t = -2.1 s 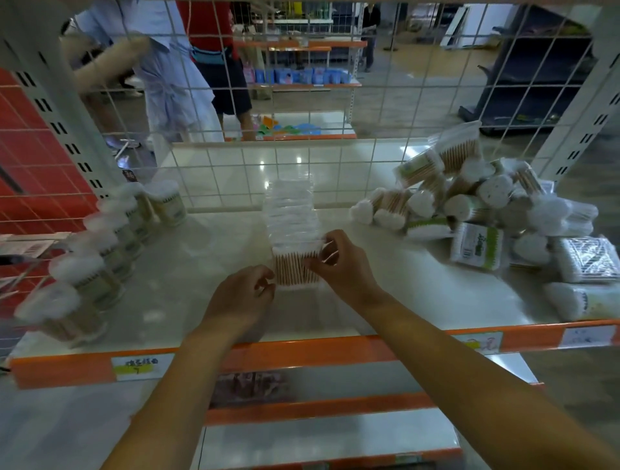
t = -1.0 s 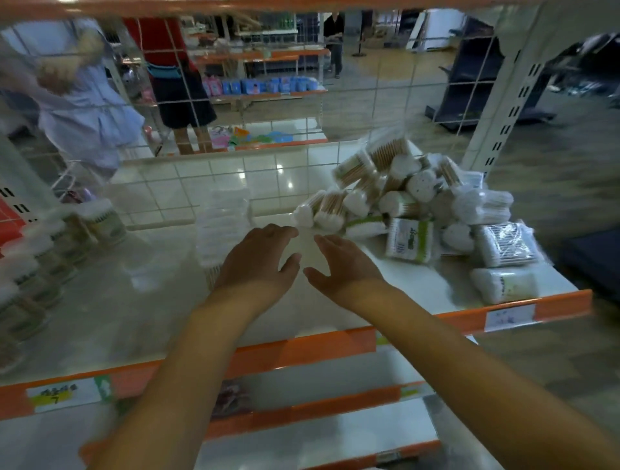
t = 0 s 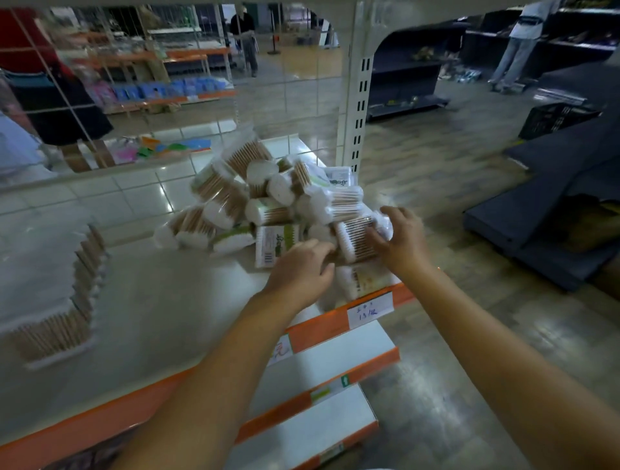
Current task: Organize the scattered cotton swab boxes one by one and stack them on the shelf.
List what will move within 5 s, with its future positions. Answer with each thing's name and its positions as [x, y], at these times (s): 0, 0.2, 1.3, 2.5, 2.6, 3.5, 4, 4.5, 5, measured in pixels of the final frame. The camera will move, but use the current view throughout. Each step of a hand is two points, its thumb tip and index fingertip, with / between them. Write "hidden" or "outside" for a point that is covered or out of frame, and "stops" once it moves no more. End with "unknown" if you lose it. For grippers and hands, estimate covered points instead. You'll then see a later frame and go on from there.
clear bag of cotton swabs: [360, 236] [359, 236] [365, 227] [199, 260] [168, 263] [32, 334] [36, 347] [29, 351] [29, 351]
left hand: [332, 259]/[334, 245] [338, 251]/[337, 242] [336, 247]/[337, 232] [191, 266]/[181, 234] [160, 272]/[145, 240] [6, 340]/outside [11, 346]/outside [6, 316]/outside [158, 287]/[155, 245]
right hand: [367, 226]/[380, 210] [358, 229]/[383, 221] [366, 228]/[374, 204] [193, 266]/[189, 228] [176, 265]/[160, 225] [81, 332]/[93, 282] [81, 345]/[87, 294] [76, 327]/[79, 287] [165, 286]/[162, 250]

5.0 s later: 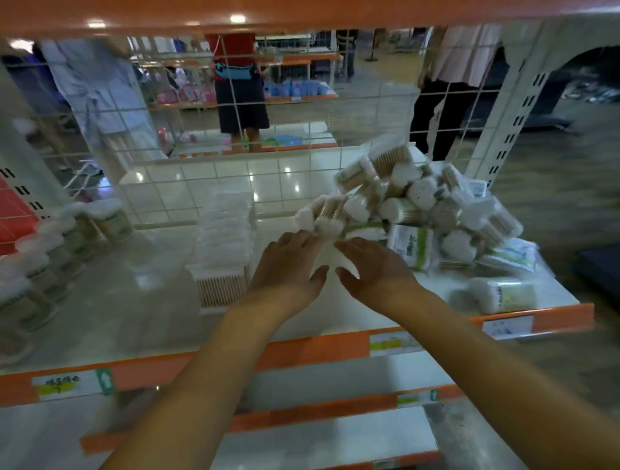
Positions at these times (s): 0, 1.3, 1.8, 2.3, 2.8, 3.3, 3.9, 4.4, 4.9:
heart-shaped cotton swab box: [490, 219] [482, 219] [445, 241] [424, 250] [422, 242] [339, 222] [121, 241] [89, 255] [94, 236]
left hand: [330, 258]/[330, 223] [428, 246]/[428, 224] [430, 260]/[436, 231] [410, 265]/[418, 234] [417, 271]/[416, 254] [294, 251]/[292, 228] [81, 255]/[84, 237] [7, 274]/[22, 254] outside/[16, 279]
right hand: [332, 259]/[329, 228] [481, 231]/[484, 201] [443, 253]/[451, 213] [432, 245]/[458, 224] [400, 247]/[418, 209] [320, 229]/[334, 190] [94, 260]/[107, 215] [78, 266]/[93, 238] [101, 248]/[98, 219]

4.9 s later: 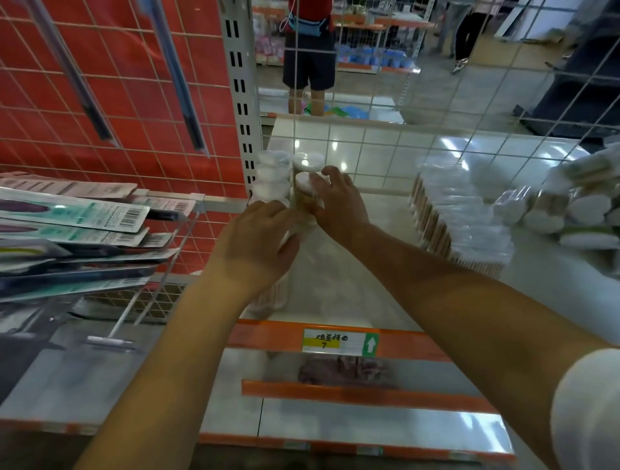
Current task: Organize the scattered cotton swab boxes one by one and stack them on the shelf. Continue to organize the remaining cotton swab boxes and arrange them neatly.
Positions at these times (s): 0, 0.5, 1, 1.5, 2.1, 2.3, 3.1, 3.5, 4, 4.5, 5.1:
heart-shaped cotton swab box: outside outside outside outside outside outside outside outside outside [549, 214] [345, 208]
left hand: [294, 240]/[300, 228] [301, 238]/[299, 222] [347, 223]/[341, 206] [507, 232]/[500, 202] outside outside outside outside outside [576, 217]/[550, 165] [367, 212]/[336, 186]
right hand: [314, 204]/[313, 174] [306, 197]/[308, 168] [348, 214]/[347, 179] [502, 238]/[497, 200] outside outside outside outside outside [544, 253]/[581, 169] [406, 238]/[401, 203]

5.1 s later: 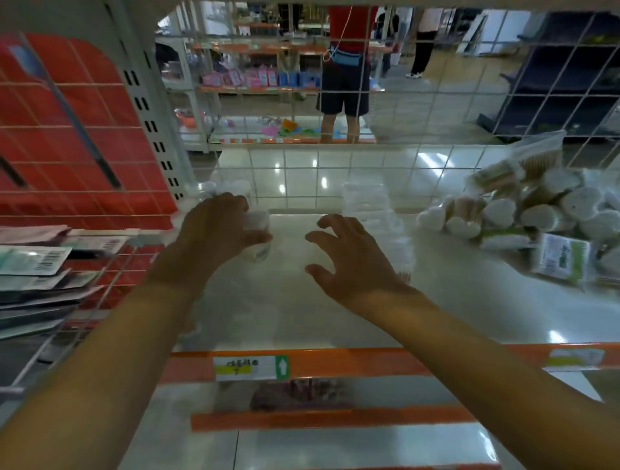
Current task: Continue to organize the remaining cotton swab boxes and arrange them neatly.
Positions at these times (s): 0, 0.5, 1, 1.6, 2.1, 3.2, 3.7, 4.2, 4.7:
heart-shaped cotton swab box: [255, 234] [243, 235] [244, 238] [238, 234] [238, 235] [233, 231] stops
left hand: [273, 235]/[246, 213] [261, 233]/[240, 217] [240, 229]/[232, 219] [235, 228]/[231, 207] [245, 228]/[239, 207] [487, 225]/[477, 203] [479, 191]/[468, 175] [489, 198]/[481, 180] [478, 202]/[462, 179]
right hand: [303, 259]/[301, 225] [272, 267]/[272, 238] [278, 278]/[281, 255] [281, 284]/[282, 263] [287, 270]/[288, 245] [499, 222]/[484, 208] [513, 156]/[518, 165] [492, 154]/[516, 139] [490, 169]/[503, 156]

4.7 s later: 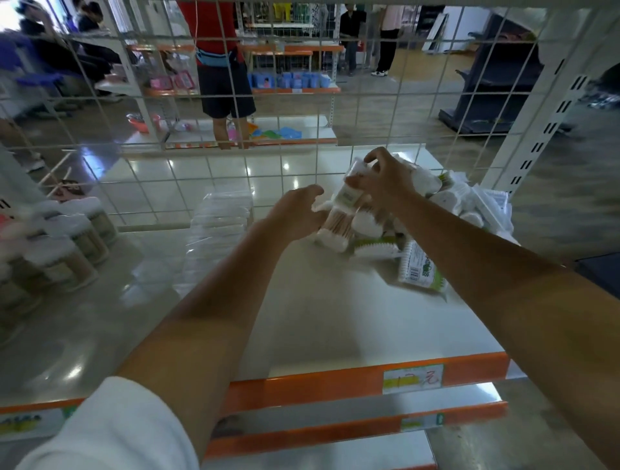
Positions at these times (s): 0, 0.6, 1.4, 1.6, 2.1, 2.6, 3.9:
heart-shaped cotton swab box: [353, 187] [311, 218] [38, 280] [36, 302] [50, 284] [39, 284] [40, 282]
left hand: [332, 210]/[321, 186] [272, 230]/[272, 193] outside/[5, 218] outside outside outside [317, 237]/[315, 219]
right hand: [347, 174]/[364, 160] [313, 228]/[320, 184] [7, 306]/[11, 240] [13, 334]/[9, 280] [31, 301]/[30, 263] [25, 305]/[25, 260] [369, 208]/[370, 199]

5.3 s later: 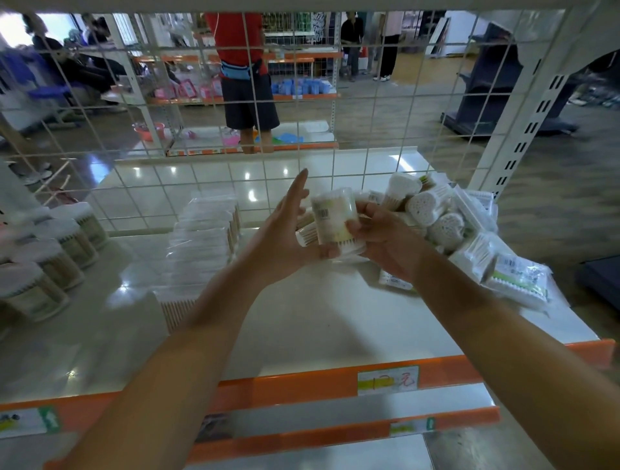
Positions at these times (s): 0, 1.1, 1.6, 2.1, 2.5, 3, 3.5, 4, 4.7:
heart-shaped cotton swab box: [337, 222] [256, 215] [87, 248] [29, 322] [26, 313] [15, 316] [2, 316] stops
left hand: [342, 253]/[305, 167] [266, 228]/[254, 205] [44, 271]/[39, 225] outside outside outside [64, 283]/[87, 245] [221, 278]/[237, 255] [262, 259]/[267, 258]
right hand: [345, 229]/[323, 213] [258, 219]/[249, 176] [81, 253]/[67, 212] [3, 337]/[16, 307] [6, 327]/[10, 301] outside/[5, 295] [83, 275]/[103, 255] [256, 264]/[257, 249] [293, 259]/[306, 225]

